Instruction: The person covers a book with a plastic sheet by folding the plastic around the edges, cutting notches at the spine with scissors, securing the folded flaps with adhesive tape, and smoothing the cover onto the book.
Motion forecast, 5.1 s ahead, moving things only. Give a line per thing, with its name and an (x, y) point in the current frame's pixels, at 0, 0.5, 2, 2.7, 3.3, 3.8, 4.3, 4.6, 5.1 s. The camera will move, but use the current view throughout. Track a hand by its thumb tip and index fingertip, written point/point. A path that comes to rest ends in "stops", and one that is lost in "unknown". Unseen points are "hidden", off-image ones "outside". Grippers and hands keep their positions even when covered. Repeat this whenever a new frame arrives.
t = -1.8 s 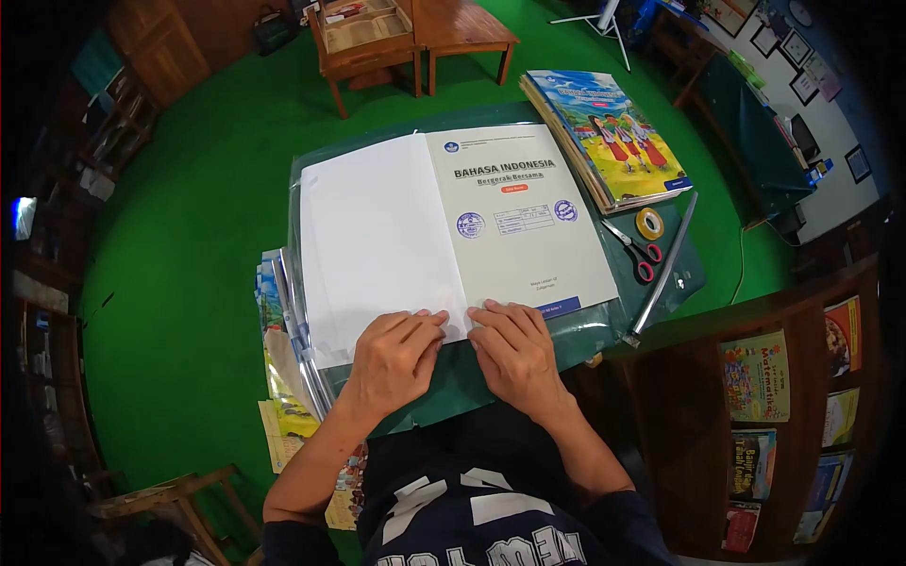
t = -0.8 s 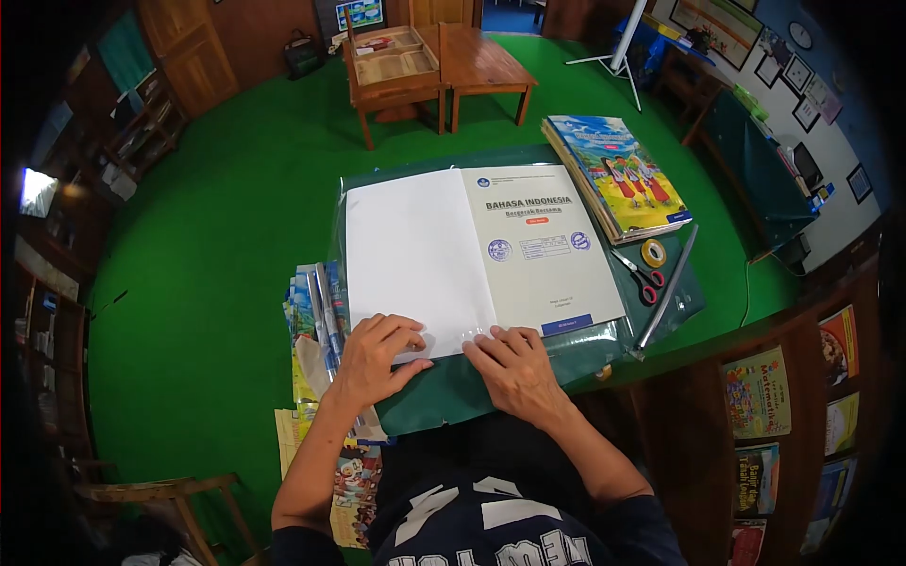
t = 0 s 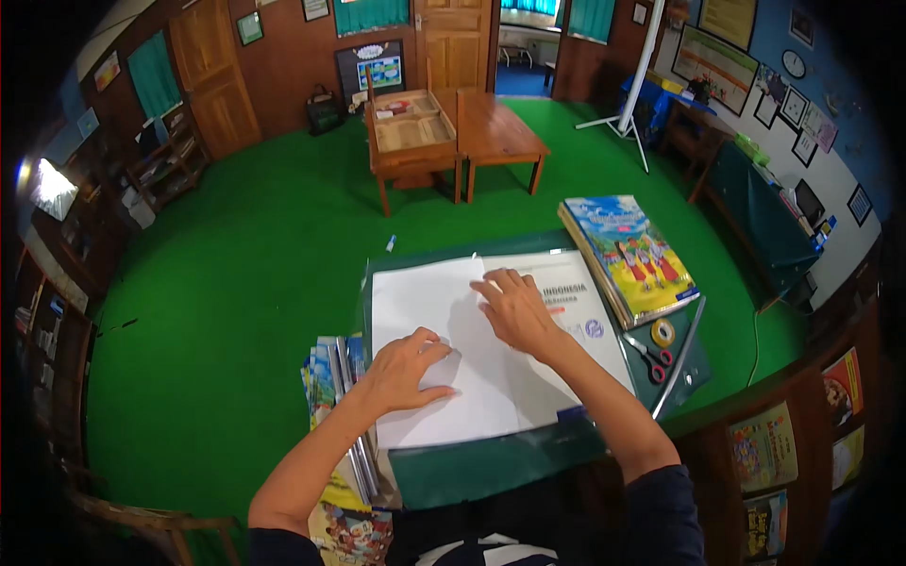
clear plastic cover sheet: (495, 347) (492, 346) (496, 348) (494, 347) (494, 347) (499, 351) (489, 350) (478, 358) (479, 358)
left hand: (448, 382)/(444, 350) (452, 277)/(453, 256) (379, 283)/(376, 278) (396, 304)/(389, 290) (401, 305)/(386, 281) (382, 303)/(374, 281) (358, 437)/(352, 409) (354, 454)/(346, 437) (355, 451)/(353, 441)
right hand: (481, 313)/(474, 299) (477, 277)/(472, 263) (474, 276)/(461, 256) (473, 278)/(462, 273) (476, 284)/(461, 274) (475, 281)/(460, 274) (430, 340)/(417, 332) (382, 441)/(367, 433) (367, 436)/(363, 430)

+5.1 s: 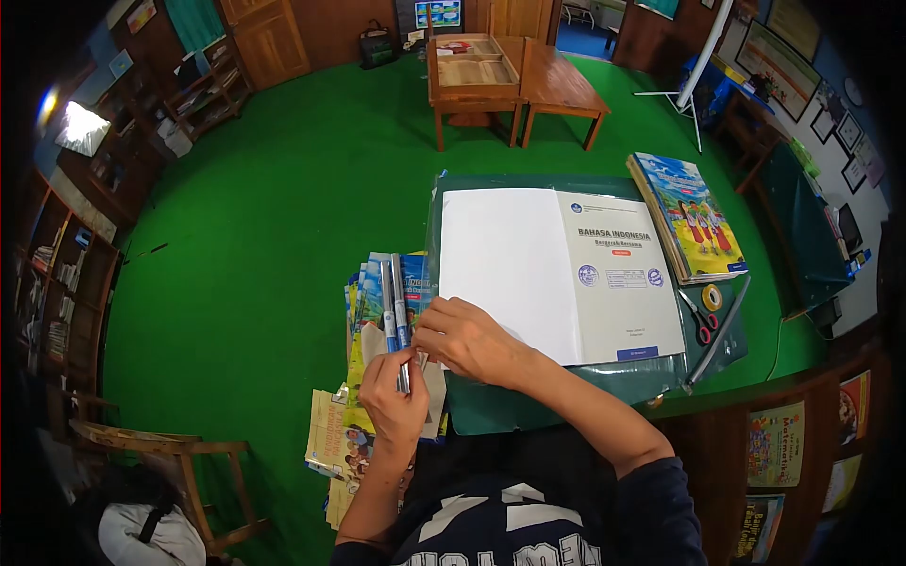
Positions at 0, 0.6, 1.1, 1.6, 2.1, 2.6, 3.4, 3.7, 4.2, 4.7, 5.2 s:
small piece of clear tape: hidden hidden hidden hidden hidden hidden (420, 300) (456, 320) (550, 419) (595, 438) (626, 406)
left hand: (412, 366)/(413, 354) (419, 361)/(413, 362) (420, 361)/(418, 364) (421, 363)/(419, 365) (423, 366)/(422, 368) (422, 364)/(422, 366) (423, 365)/(420, 364) (397, 378)/(392, 370) (533, 437)/(549, 422) (579, 445)/(587, 432) (554, 428)/(562, 396)
right hand: (429, 350)/(427, 341) (425, 338)/(428, 338) (428, 334)/(432, 331) (425, 331)/(432, 330) (428, 329)/(426, 330) (429, 338)/(429, 337) (429, 304)/(433, 305) (464, 322)/(463, 323) (566, 419)/(562, 422) (610, 434)/(616, 417) (620, 414)/(623, 403)

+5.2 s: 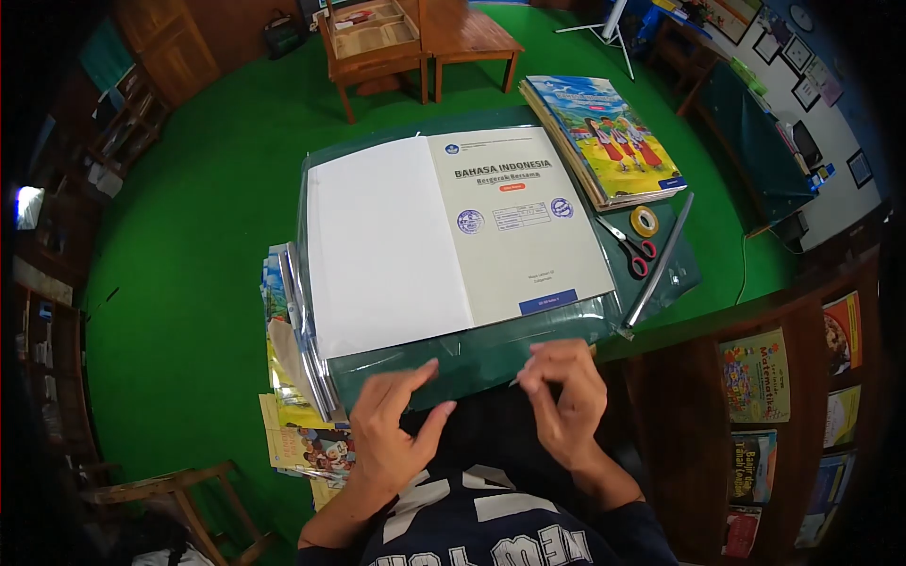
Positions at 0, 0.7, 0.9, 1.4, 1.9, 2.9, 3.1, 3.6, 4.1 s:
small piece of clear tape: (520, 376) (454, 337) (455, 324) hidden hidden hidden hidden hidden hidden
left hand: (443, 407)/(439, 371) (415, 354)/(426, 322) (411, 348)/(417, 326) (411, 335)/(408, 321) (342, 362)/(342, 346) (330, 352)/(317, 350) (325, 353)/(313, 352) (305, 362)/(298, 358) (306, 352)/(303, 356)
right hand: (517, 386)/(511, 374) (477, 354)/(457, 315) (465, 351)/(456, 309) (457, 326)/(448, 279) (459, 319)/(448, 275) (410, 348)/(376, 313) (406, 334)/(382, 285) (411, 332)/(384, 284) (410, 333)/(392, 280)

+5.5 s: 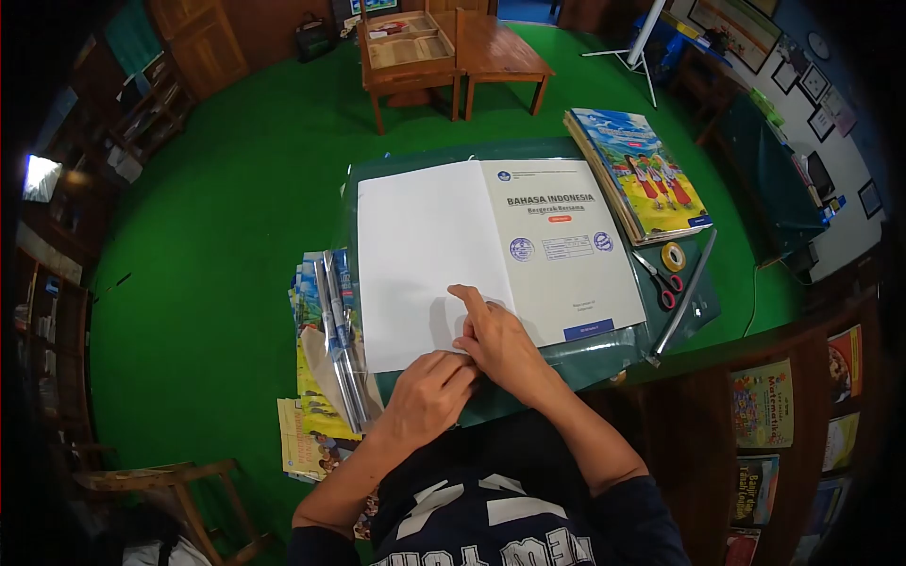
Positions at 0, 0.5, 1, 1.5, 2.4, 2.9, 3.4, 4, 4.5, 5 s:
small piece of clear tape: hidden hidden hidden (517, 322) (493, 335) (493, 336) (505, 344) (502, 344) hidden hidden
left hand: (466, 382)/(473, 372) (472, 373)/(483, 353) (471, 380)/(492, 354) (482, 387)/(493, 352) (485, 394)/(490, 353) (486, 396)/(490, 355) (488, 396)/(493, 355) (486, 395)/(490, 359) (495, 372)/(502, 358) (573, 385)/(583, 371)
right hand: (466, 338)/(455, 293) (516, 351)/(506, 303) (507, 339)/(499, 301) (518, 339)/(515, 316) (503, 333)/(504, 333) (502, 334)/(502, 328) (508, 331)/(511, 307) (505, 321)/(511, 305) (615, 373)/(621, 361) (656, 375)/(653, 370)

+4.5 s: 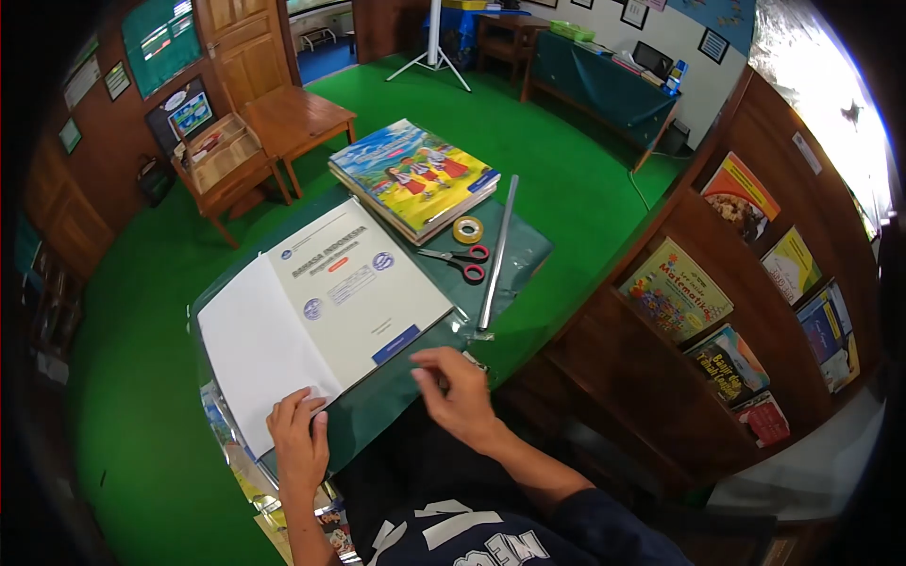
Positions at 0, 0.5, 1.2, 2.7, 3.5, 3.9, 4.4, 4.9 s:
clear plastic cover sheet: (302, 323) (303, 321) (303, 321) (303, 321) (303, 321) (303, 321) (303, 321) (329, 325)
small piece of clear tape: hidden (488, 340) (488, 345) (510, 297) (518, 305) (479, 320) (344, 280) (265, 253)
left hand: (325, 419)/(326, 405) (395, 400)/(397, 384) (435, 391)/(439, 375) (471, 380)/(473, 363) (445, 391)/(447, 377) (374, 429)/(374, 414) (224, 391)/(213, 372) (248, 273)/(244, 263)
right hand: (420, 373)/(416, 361) (500, 345)/(496, 342) (491, 353)/(493, 353) (510, 307)/(513, 315) (522, 311)/(524, 306) (483, 326)/(484, 316) (283, 314)/(268, 303) (273, 253)/(270, 250)

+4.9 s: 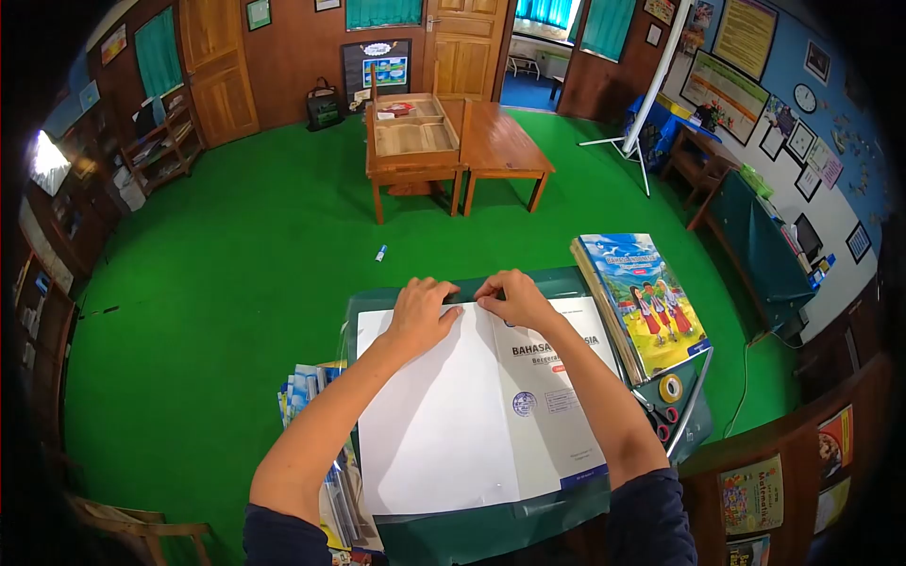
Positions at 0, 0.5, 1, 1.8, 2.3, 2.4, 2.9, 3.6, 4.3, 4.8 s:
left hand: (451, 308)/(451, 295) (458, 312)/(454, 307) (399, 321)/(395, 309) (348, 326)/(354, 320) (336, 322)/(339, 318) (336, 320)/(338, 315) (331, 324)/(333, 311) (326, 327)/(328, 319) (329, 325)/(332, 323) (277, 373)/(282, 374)
right hand: (488, 303)/(484, 297) (479, 307)/(475, 303) (462, 307)/(460, 304) (469, 324)/(462, 321) stops

